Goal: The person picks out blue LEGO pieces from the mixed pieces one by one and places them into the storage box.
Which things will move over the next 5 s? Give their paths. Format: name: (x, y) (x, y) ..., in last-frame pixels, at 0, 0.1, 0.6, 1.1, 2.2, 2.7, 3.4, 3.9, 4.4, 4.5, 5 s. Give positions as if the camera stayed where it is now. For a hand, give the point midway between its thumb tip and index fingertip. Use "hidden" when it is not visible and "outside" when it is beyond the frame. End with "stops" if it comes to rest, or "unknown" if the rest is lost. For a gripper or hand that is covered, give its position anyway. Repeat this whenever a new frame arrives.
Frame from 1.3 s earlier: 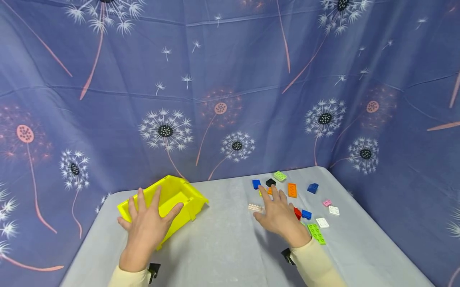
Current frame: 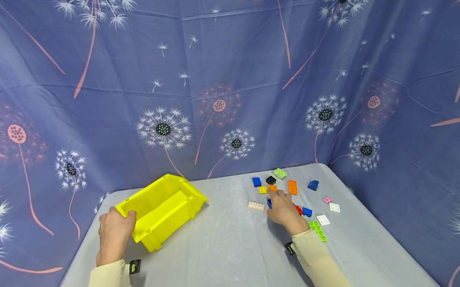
small blue square LEGO brick: (270, 203) (270, 203) (269, 204) (270, 205) (254, 199) (238, 193) (215, 189) (201, 185) (181, 188) (178, 188) (162, 193)
right hand: (275, 201) (274, 202) (273, 207) (275, 211) (255, 202) (239, 195) (216, 191) (201, 187) (181, 190) (177, 190) (163, 196)

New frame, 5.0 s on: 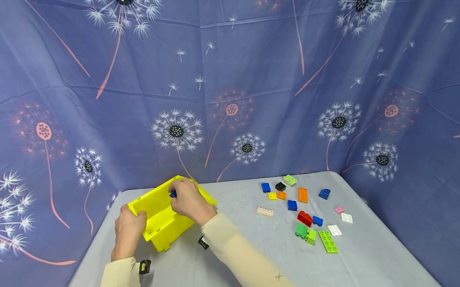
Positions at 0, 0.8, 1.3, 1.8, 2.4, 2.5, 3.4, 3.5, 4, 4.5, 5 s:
small blue square LEGO brick: (173, 194) (164, 213) stops
blue LEGO brick: (266, 187) (266, 187) (266, 187) (266, 187) hidden hidden (262, 184) (261, 185) (260, 185) (256, 185) (246, 180)
right hand: (174, 196) (168, 202) (174, 193) (215, 177) (259, 181) (262, 181) (267, 186) (267, 187) (265, 189) (261, 187) (248, 181)

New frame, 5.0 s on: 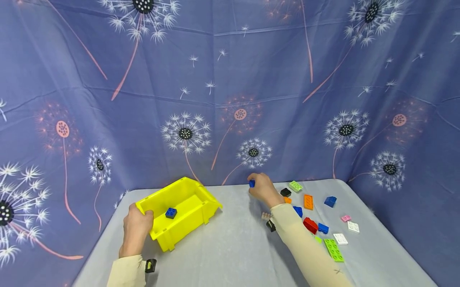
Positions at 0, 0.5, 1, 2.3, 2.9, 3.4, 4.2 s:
blue LEGO brick: (252, 183) (235, 182) (212, 182) (185, 190) (176, 196) (172, 200) hidden
right hand: (254, 185) (236, 182) (211, 183) (184, 191) (176, 198) (172, 203) (171, 206)

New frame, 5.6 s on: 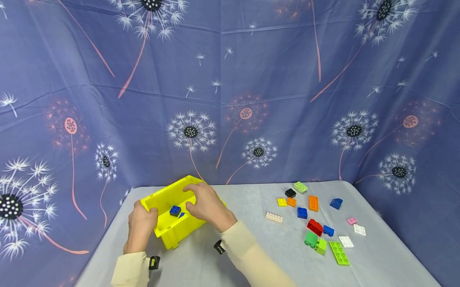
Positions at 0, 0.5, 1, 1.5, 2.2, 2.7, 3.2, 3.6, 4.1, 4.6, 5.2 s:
right hand: (188, 198) (201, 193) (215, 190) (244, 188) (279, 189) (304, 186) (306, 197) (304, 207) (303, 213) stops

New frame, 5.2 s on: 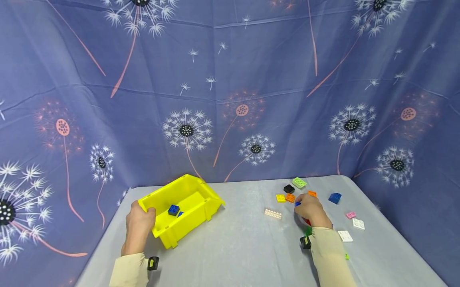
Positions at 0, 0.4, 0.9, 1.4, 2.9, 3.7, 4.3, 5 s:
dark blue square LEGO brick: (298, 204) (297, 198) (283, 194) (265, 188) (211, 182) (188, 190) (179, 200) (178, 213)
right hand: (303, 209) (300, 202) (285, 194) (266, 188) (210, 183) (187, 192) (178, 200) (180, 200)

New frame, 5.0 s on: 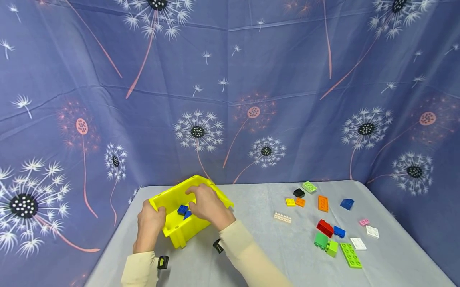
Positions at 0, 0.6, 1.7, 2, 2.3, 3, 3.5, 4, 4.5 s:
right hand: (191, 200) (206, 195) (265, 190) (286, 188) (302, 187) (342, 192) (349, 198) (349, 203) (350, 207)

